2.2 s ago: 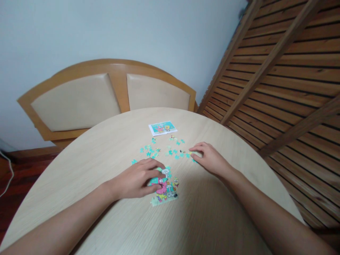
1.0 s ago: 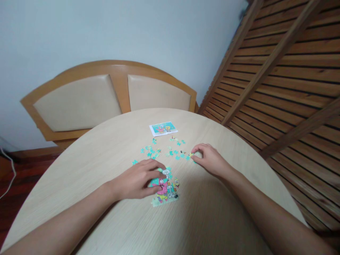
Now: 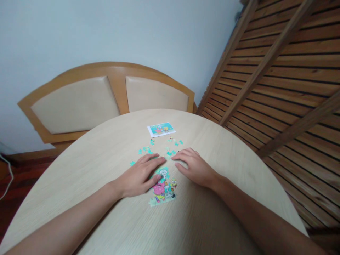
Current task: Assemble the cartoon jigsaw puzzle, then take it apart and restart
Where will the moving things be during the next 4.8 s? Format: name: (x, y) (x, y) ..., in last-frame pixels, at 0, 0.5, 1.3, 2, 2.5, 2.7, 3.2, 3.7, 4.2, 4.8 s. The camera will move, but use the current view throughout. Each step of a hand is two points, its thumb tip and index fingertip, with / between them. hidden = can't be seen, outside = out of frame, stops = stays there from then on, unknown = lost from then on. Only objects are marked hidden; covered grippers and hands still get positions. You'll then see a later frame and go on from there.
teal puzzle piece: (177, 161) (178, 163) (177, 165) (169, 172) (167, 177) stops
left hand: (161, 177)/(168, 161) (161, 189)/(169, 181) unknown
right hand: (176, 164)/(171, 160) (177, 166)/(177, 163) (178, 166)/(173, 163) (170, 173)/(170, 174) (169, 180)/(168, 181) (169, 179)/(168, 180) (173, 173)/(174, 176) (177, 189)/(176, 180) (175, 182)/(174, 177) (177, 181)/(174, 183)

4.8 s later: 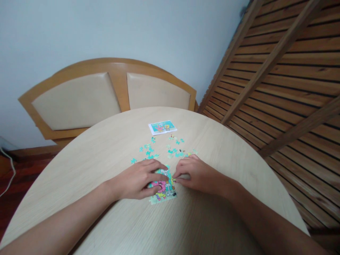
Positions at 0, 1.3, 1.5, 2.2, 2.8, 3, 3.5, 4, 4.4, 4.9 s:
yellow puzzle piece: (189, 154) (186, 153) (180, 162) (178, 172) (178, 176) stops
right hand: (177, 180)/(175, 182) (187, 152)/(185, 156) (181, 162)/(178, 163) (181, 176)/(177, 172) (182, 181)/(179, 174) (180, 180)/(178, 179) (181, 171)/(180, 174) (187, 153)/(180, 151) (183, 149)/(180, 144) (173, 135)/(172, 134)

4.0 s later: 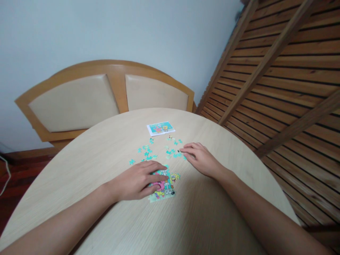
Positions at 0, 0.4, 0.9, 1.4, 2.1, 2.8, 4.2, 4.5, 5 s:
yellow and brown puzzle piece: (170, 137) (170, 137) (171, 136) (173, 143) (174, 150) (174, 171) (172, 178) stops
left hand: (160, 187)/(170, 181) (161, 187)/(171, 181) (160, 187)/(170, 181) (161, 186)/(171, 181) (160, 186)/(168, 179) (161, 188)/(169, 180) (162, 188)/(170, 179) (161, 188)/(170, 179) (161, 183)/(168, 174)
right hand: (185, 154)/(179, 151) (181, 150)/(178, 145) (171, 135)/(170, 135) (174, 144)/(174, 145) (176, 151)/(175, 151) (176, 169)/(173, 171) (176, 177)/(175, 180) stops

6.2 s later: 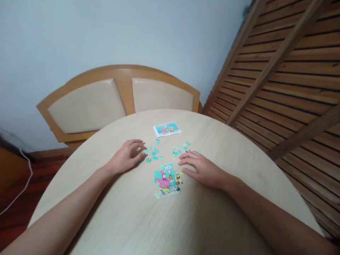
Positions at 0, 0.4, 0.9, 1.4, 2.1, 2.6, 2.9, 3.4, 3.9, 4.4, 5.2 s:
teal and yellow puzzle piece: (157, 140) (157, 140) (157, 140) (155, 141) (148, 147) (172, 166) (182, 164) (183, 171) (182, 174) stops
left hand: (145, 154)/(145, 149) (150, 161)/(150, 160) (154, 157)/(157, 151) (154, 146)/(155, 144) (146, 147)/(147, 149) (173, 167)/(172, 168) (176, 182)/(181, 175) (176, 185)/(182, 179) stops
right hand: (182, 170)/(179, 167) (182, 169)/(179, 167) (182, 169)/(178, 167) (182, 169)/(177, 166) (183, 169)/(178, 166) (174, 172)/(171, 168) (183, 166)/(181, 165) (183, 172)/(182, 172) (183, 176)/(181, 175) (185, 178)/(183, 180) (187, 182)/(184, 180)

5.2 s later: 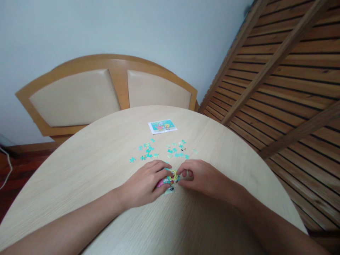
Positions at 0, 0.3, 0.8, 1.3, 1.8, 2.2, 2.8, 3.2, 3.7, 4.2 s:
teal puzzle piece with dark marks: (143, 157) (143, 157) (143, 157) (142, 157) (141, 157) (142, 159) (162, 168) (168, 172) (168, 174) (168, 175)
left hand: (170, 184)/(176, 178) (170, 184)/(177, 177) (170, 185)/(177, 178) (144, 155)/(145, 157) (143, 159)/(145, 156) (142, 160)/(144, 159) (161, 166)/(162, 170) (159, 180)/(156, 184) (140, 190)/(143, 188) (144, 191)/(144, 188)
right hand: (181, 181)/(178, 179) (180, 180)/(180, 182) (180, 182)/(178, 181) (178, 183)/(177, 179) (178, 183)/(177, 180) (177, 183)/(177, 179) (168, 176)/(167, 169) (169, 173)/(167, 173) (171, 173)/(168, 175) (171, 175)/(166, 176)

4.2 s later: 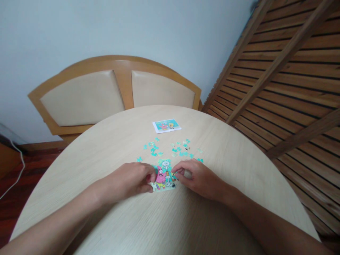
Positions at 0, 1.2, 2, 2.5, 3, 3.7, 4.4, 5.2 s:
partly assembled cartoon puzzle: (164, 176) (164, 176) (164, 176) (164, 176) (164, 176) (164, 176) (164, 176) (171, 177)
teal puzzle piece with dark marks: (173, 174) (179, 173) (185, 175) stops
puzzle piece with black spot: (187, 148) (187, 148) (187, 148) (187, 148) (187, 148) (187, 148) (187, 148) (194, 153)
left hand: (149, 189)/(150, 185) (155, 188)/(148, 189) (173, 200)/(181, 185) (173, 199)/(180, 184) (174, 199)/(181, 184) (173, 199)/(181, 184) (173, 199)/(182, 184) (172, 193)/(182, 179)
right hand: (176, 174)/(171, 174) (179, 170)/(174, 173) (186, 172)/(182, 174) (184, 172)/(185, 174) (187, 172)/(186, 177) (188, 178)/(187, 178) (183, 179)/(183, 180) (195, 152)/(195, 154)

